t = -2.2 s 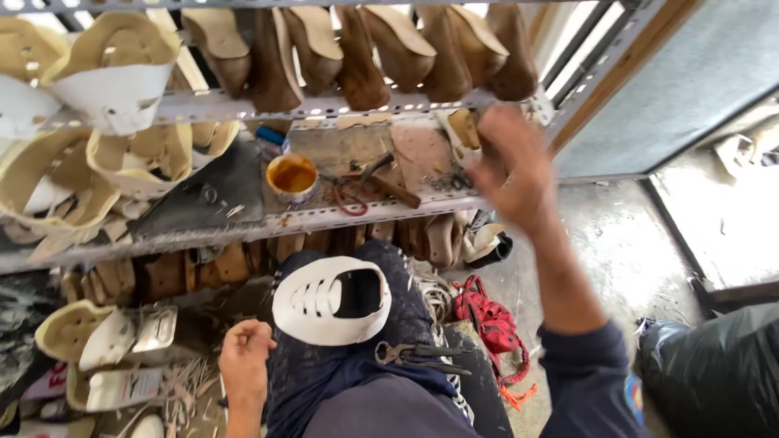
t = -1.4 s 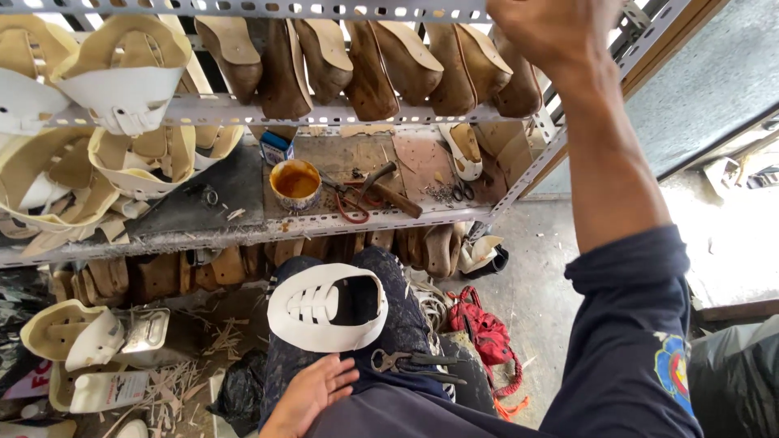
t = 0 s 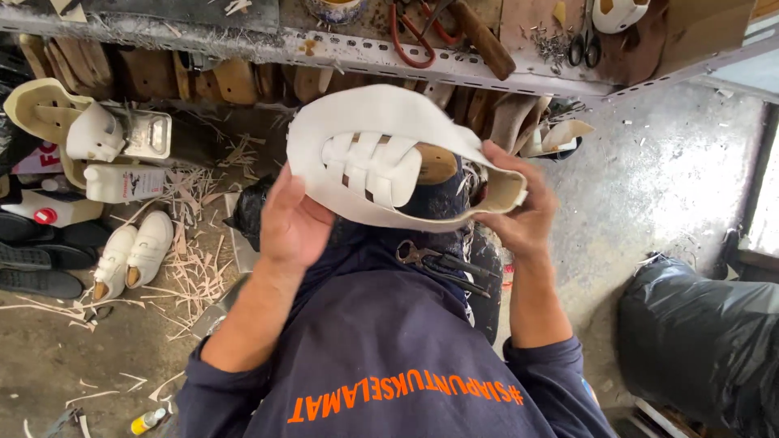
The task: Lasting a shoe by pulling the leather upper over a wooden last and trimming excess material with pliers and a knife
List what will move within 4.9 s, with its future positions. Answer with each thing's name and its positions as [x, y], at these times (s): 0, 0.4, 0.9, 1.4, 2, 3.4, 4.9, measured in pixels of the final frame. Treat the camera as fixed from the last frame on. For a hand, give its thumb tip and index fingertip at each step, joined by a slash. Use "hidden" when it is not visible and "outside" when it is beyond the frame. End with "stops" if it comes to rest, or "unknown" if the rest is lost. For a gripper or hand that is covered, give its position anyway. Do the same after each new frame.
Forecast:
white leather shoe upper: [396, 161] [356, 162] [358, 153] [361, 150] [367, 149] [366, 152] [443, 209]
wooden shoe last: [408, 164] [375, 162] [376, 159] [382, 153] [387, 153] [383, 158] [440, 220]
left hand: [301, 177]/[315, 145] [282, 162]/[276, 164] [270, 151]/[270, 158] [281, 148]/[279, 151] [283, 148]/[282, 154] [281, 151]/[274, 159] [449, 223]/[458, 192]
right hand: [467, 214]/[497, 163] [422, 190]/[435, 145] [424, 181]/[434, 150] [429, 175]/[435, 144] [430, 174]/[440, 140] [430, 178]/[437, 141] [428, 208]/[430, 167]

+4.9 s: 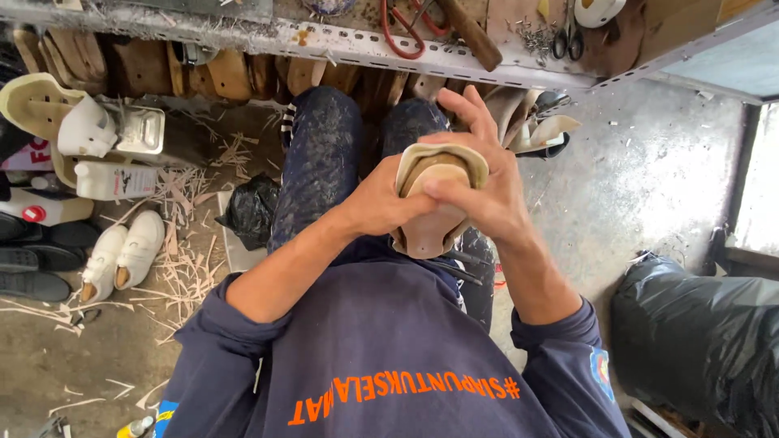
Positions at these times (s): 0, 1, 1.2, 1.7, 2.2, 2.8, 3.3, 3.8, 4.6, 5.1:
white leather shoe upper: [438, 189] [294, 131] [283, 142] [259, 111] [319, 119] [344, 167] [349, 165] [315, 149] [303, 116] [293, 101]
wooden shoe last: [435, 197] [306, 156] [291, 171] [269, 128] [321, 126] [336, 163] [340, 158] [302, 142] [293, 116] [289, 115]
dark metal lasting pliers: [453, 268] [453, 268] [453, 268] [425, 248] [458, 214] [449, 251] [452, 253] [421, 224] [401, 183] [392, 163]
left hand: [444, 202]/[452, 172] [249, 151]/[215, 73] [230, 170]/[194, 88] [264, 124]/[227, 55] [336, 138]/[326, 86] [373, 206]/[392, 168] [376, 206]/[388, 161] [338, 182]/[336, 132] [317, 145]/[308, 76] [308, 130]/[291, 62]
right hand: [423, 181]/[424, 141] [416, 194]/[414, 139] [400, 198]/[402, 149] [444, 248]/[457, 244] [438, 241]/[427, 239] [440, 279]/[421, 249] [442, 278]/[434, 289] [389, 241]/[381, 229] [364, 190]/[358, 184] [359, 183]/[348, 176]

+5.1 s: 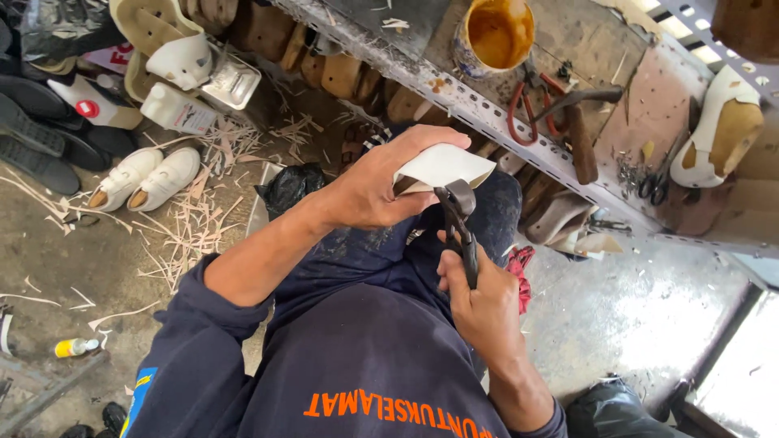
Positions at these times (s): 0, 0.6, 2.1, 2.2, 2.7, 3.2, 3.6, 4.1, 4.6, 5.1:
white leather shoe upper: [438, 168] [437, 194] [419, 240] [427, 243] [439, 219] [438, 222] [437, 226] [445, 204] [430, 223] [432, 228]
wooden shoe last: [428, 178] [429, 185] [417, 227] [423, 231] [437, 223] [437, 225] [435, 230] [448, 208] [426, 214] [428, 219]
dark metal lasting pliers: [460, 226] [451, 261] [469, 327] [462, 323] [498, 230] [486, 200] [531, 271] [494, 290] [476, 292] [476, 298]
left hand: [435, 193]/[460, 140] [424, 223]/[455, 172] [438, 324]/[448, 285] [444, 309]/[452, 265] [464, 186]/[475, 175] [466, 205]/[479, 177] [442, 233]/[447, 184] [452, 245]/[480, 191] [444, 252]/[472, 209] [453, 235]/[473, 218]
right hand: [450, 253]/[439, 239] [444, 279]/[432, 269] [455, 333]/[467, 321] [452, 336]/[463, 317] [485, 263]/[508, 223] [485, 237]/[494, 197] [504, 280]/[504, 277] [482, 304]/[471, 286] [470, 308]/[478, 282] [473, 320]/[473, 328]

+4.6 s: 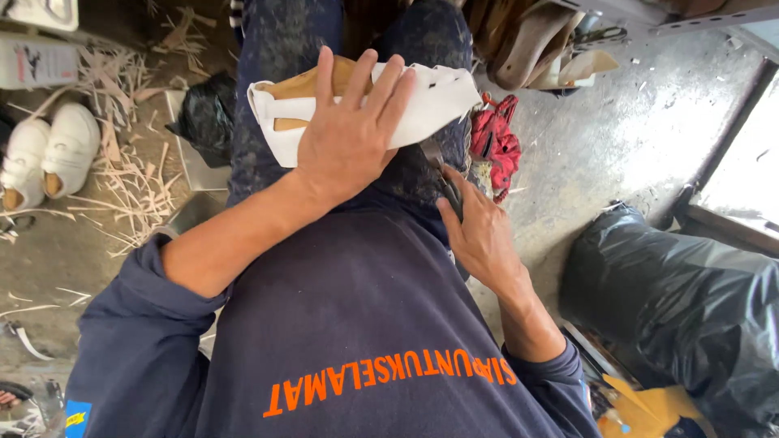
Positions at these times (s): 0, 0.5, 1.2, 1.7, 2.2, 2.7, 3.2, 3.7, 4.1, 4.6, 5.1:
white leather shoe upper: [365, 109] [366, 116] [375, 96] [375, 79] [374, 95] [375, 85] [382, 67] [388, 74] [386, 70] [383, 78] [388, 86]
wooden shoe last: [355, 100] [357, 106] [369, 86] [366, 74] [366, 86] [364, 81] [377, 75] [385, 86] [383, 82] [370, 77] [379, 106]
dark metal lasting pliers: [444, 180] [447, 186] [468, 157] [466, 131] [447, 158] [446, 139] [447, 118] [447, 124] [442, 120] [434, 147] [458, 141]
left hand: [396, 141]/[410, 72] [396, 117]/[415, 85] [397, 133]/[423, 65] [404, 114]/[422, 48] [393, 132]/[422, 62] [409, 119]/[420, 58] [422, 101]/[430, 39] [410, 99]/[432, 45] [425, 98]/[435, 33] [434, 106]/[425, 46] [425, 84]/[418, 63]
right hand: [442, 200]/[447, 165] [449, 212]/[453, 220] [465, 182]/[467, 160] [459, 150]/[453, 135] [442, 180]/[446, 149] [441, 170]/[442, 163] [445, 150]/[446, 157] [446, 153]/[449, 152] [439, 139]/[440, 122] [430, 156]/[437, 154] [448, 173]/[477, 119]

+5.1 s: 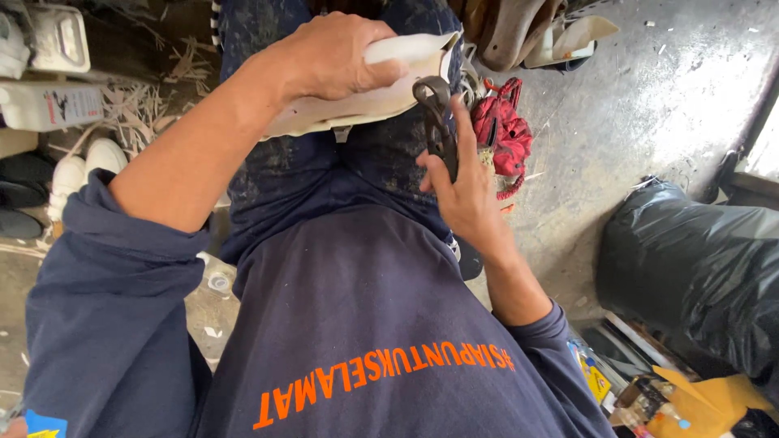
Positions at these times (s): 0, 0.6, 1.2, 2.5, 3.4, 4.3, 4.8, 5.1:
white leather shoe upper: [365, 79] [372, 54] [317, 64] [325, 59] [327, 67] [322, 54] [340, 38] [328, 35]
wooden shoe last: [359, 100] [372, 77] [320, 75] [327, 53] [327, 54] [322, 44] [343, 33] [332, 40]
dark metal lasting pliers: [439, 124] [467, 118] [380, 147] [359, 132] [362, 158] [359, 131] [365, 120] [353, 108]
left hand: [398, 72]/[394, 53] [388, 79]/[398, 21] [274, 112]/[257, 66] [294, 110]/[270, 66] [302, 123]/[279, 75] [302, 109]/[278, 61] [301, 91]/[286, 37] [288, 76]/[277, 35]
right hand: [432, 158]/[456, 100] [450, 139]/[480, 100] [372, 174]/[367, 158] [358, 152]/[359, 135] [362, 185]/[359, 171] [360, 157]/[355, 147] [371, 151]/[367, 144] [354, 141]/[358, 135]

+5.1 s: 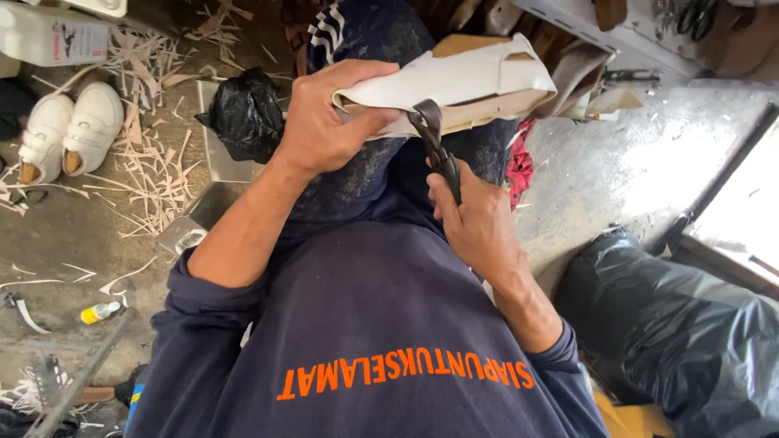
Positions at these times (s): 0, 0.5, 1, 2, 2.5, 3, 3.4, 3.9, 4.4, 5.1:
white leather shoe upper: [446, 83] [447, 74] [451, 78] [457, 88] [468, 82] [462, 88] [470, 101] [440, 76] [455, 141] [396, 204]
wooden shoe last: [448, 88] [450, 82] [453, 86] [461, 73] [466, 75] [466, 104] [471, 87] [449, 105] [448, 167] [429, 170]
dark metal lasting pliers: [437, 146] [437, 140] [437, 143] [430, 161] [429, 158] [420, 135] [553, 148] [534, 235] [518, 163] [514, 168]
left hand: [397, 110]/[392, 67] [395, 106]/[397, 59] [398, 104]/[396, 64] [366, 169]/[400, 82] [429, 121]/[402, 68] [404, 135]/[404, 107] [399, 151]/[413, 96] [405, 132]/[427, 59] [428, 192]/[446, 122] [356, 150]/[429, 81]
right hand: [434, 178]/[431, 169] [434, 161]/[427, 153] [436, 175]/[435, 177] [427, 176]/[427, 180] [427, 178]/[418, 174] [430, 169]/[436, 138] [542, 144]/[540, 132] [461, 243]/[502, 230] [479, 162]/[493, 158] [494, 164]/[494, 150]

